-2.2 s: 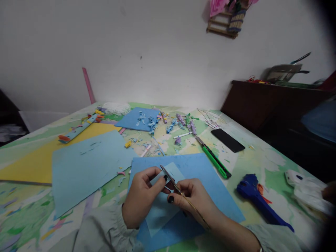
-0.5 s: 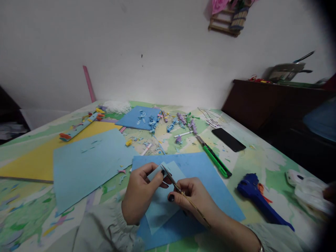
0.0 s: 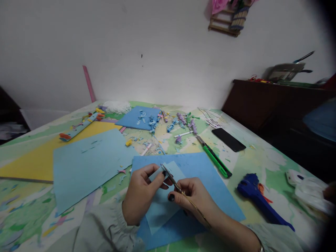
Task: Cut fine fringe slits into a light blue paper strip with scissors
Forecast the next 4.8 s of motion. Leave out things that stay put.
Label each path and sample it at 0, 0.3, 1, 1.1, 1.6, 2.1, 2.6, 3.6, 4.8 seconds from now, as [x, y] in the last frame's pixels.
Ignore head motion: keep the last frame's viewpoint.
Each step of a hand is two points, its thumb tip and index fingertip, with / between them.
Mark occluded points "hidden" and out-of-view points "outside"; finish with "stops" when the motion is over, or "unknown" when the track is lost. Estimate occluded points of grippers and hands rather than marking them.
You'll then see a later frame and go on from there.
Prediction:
left hand: [168, 172]/[169, 179] [170, 172]/[171, 180] [172, 174]/[174, 182] [172, 174]/[174, 183] [170, 172]/[174, 182] [172, 175]/[174, 183] [173, 174]/[175, 184] [166, 170]/[169, 177] [167, 170]/[170, 176]

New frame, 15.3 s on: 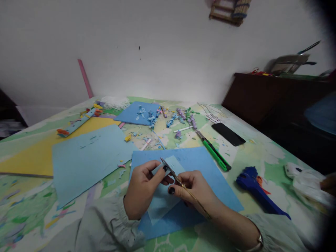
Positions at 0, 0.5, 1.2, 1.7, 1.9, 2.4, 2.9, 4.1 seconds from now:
left hand: [170, 167]/[172, 176] [169, 166]/[171, 175] [168, 163]/[170, 168] stops
right hand: [167, 192]/[182, 195] [168, 190]/[182, 193] [171, 186]/[181, 195] [169, 186]/[181, 194] [167, 189]/[181, 194] [168, 187]/[181, 193] [166, 191]/[181, 194] [171, 185]/[183, 194]

